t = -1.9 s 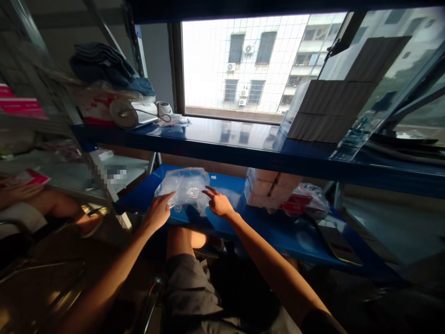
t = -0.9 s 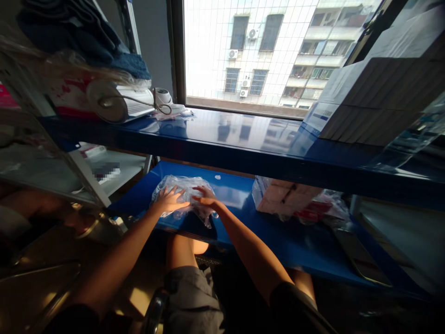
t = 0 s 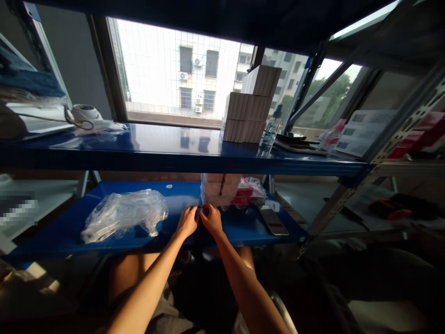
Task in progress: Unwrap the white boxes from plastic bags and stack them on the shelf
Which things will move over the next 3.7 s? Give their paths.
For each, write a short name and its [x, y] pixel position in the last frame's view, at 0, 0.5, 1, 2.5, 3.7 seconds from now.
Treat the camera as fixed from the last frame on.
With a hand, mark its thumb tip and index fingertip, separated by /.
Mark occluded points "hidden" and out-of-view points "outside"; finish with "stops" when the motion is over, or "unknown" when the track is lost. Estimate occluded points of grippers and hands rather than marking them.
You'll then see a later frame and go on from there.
bundle of white boxes: [213, 179] [213, 179] [214, 181] [189, 227] [192, 231]
clear plastic bag: [211, 179] [211, 179] [213, 181] [189, 226] [188, 226]
left hand: [196, 214]/[200, 207] [195, 212]/[198, 210] [195, 212]/[198, 209] [185, 236]/[177, 214] [174, 222]/[164, 212]
right hand: [202, 211]/[201, 209] [211, 204]/[212, 198] [206, 175]/[212, 169] [202, 237]/[202, 221] [211, 220]/[212, 221]

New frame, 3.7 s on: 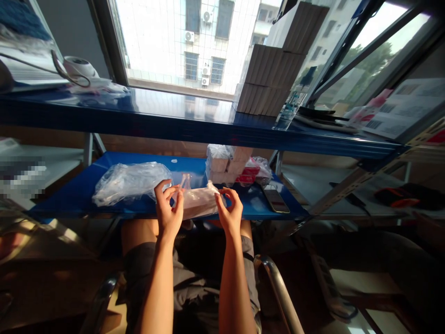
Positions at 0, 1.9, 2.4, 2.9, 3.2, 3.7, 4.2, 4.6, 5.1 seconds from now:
bundle of white boxes: [198, 202] [204, 194] [202, 181] [206, 181] [218, 186] [248, 102] [238, 99] [227, 98] [230, 96]
clear plastic bag: [197, 197] [203, 201] [210, 194] stops
left hand: [181, 192]/[171, 182] [190, 203]/[193, 180] [192, 192]/[188, 169] [193, 194]/[188, 165] [199, 191]/[194, 158] [239, 72]/[218, 42] [244, 120]/[245, 70] [225, 110]/[224, 78] unknown
right hand: [218, 193]/[219, 194] [223, 205]/[217, 184] [215, 191]/[209, 170] [223, 192]/[225, 159] [254, 227]/[247, 155] [295, 104]/[306, 73] [237, 104]/[249, 78] [234, 101]/[239, 78] [239, 101]/[238, 80]

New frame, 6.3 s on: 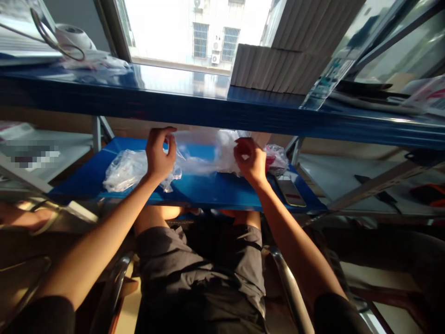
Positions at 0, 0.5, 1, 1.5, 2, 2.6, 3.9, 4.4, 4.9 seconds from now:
clear plastic bag: [202, 160] [198, 179] [208, 188] [205, 188] [203, 178] [141, 168] stops
bundle of white boxes: [226, 146] [226, 146] [226, 146] [226, 146] [226, 146] [226, 146] [227, 154] [220, 157] [210, 179]
clear plastic bag: [226, 143] [226, 143] [226, 143] [226, 143] [226, 143] [226, 143] [225, 151] [220, 152] [210, 172]
left hand: [174, 143]/[177, 135] [177, 193]/[185, 180] [201, 180]/[206, 169] [197, 174]/[196, 168] [189, 160]/[196, 162] [134, 157]/[135, 145] [208, 153]/[212, 149] [207, 139]/[212, 140] [200, 178]/[196, 173]
right hand: [236, 157]/[231, 149] [229, 193]/[217, 184] [210, 177]/[207, 166] [225, 179]/[225, 173] [223, 173]/[217, 171] [157, 168]/[155, 149] [220, 147]/[224, 142] [216, 150]/[221, 140] [220, 191]/[216, 171]

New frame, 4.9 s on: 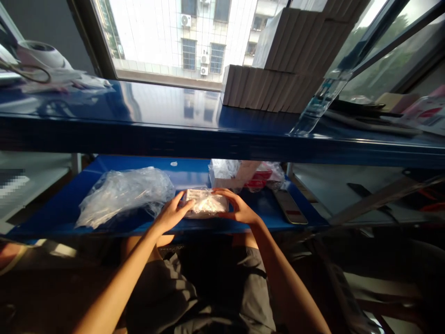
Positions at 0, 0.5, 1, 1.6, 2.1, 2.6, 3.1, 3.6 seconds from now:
bundle of white boxes: [206, 203] [209, 209] [207, 210] [207, 206] [205, 203] [205, 192] [207, 185] [208, 175]
clear plastic bag: [206, 202] [212, 217] [219, 229] [213, 235] [209, 244] stops
left hand: [194, 202]/[189, 195] [204, 204]/[215, 191] [207, 181]/[200, 190] [190, 222]/[195, 205] unknown
right hand: [218, 217]/[212, 193] [213, 203]/[213, 201] [231, 191]/[228, 191] [225, 216]/[213, 198] [221, 222]/[218, 197] [220, 208]/[219, 183] [221, 193]/[220, 177] [225, 195]/[221, 164]

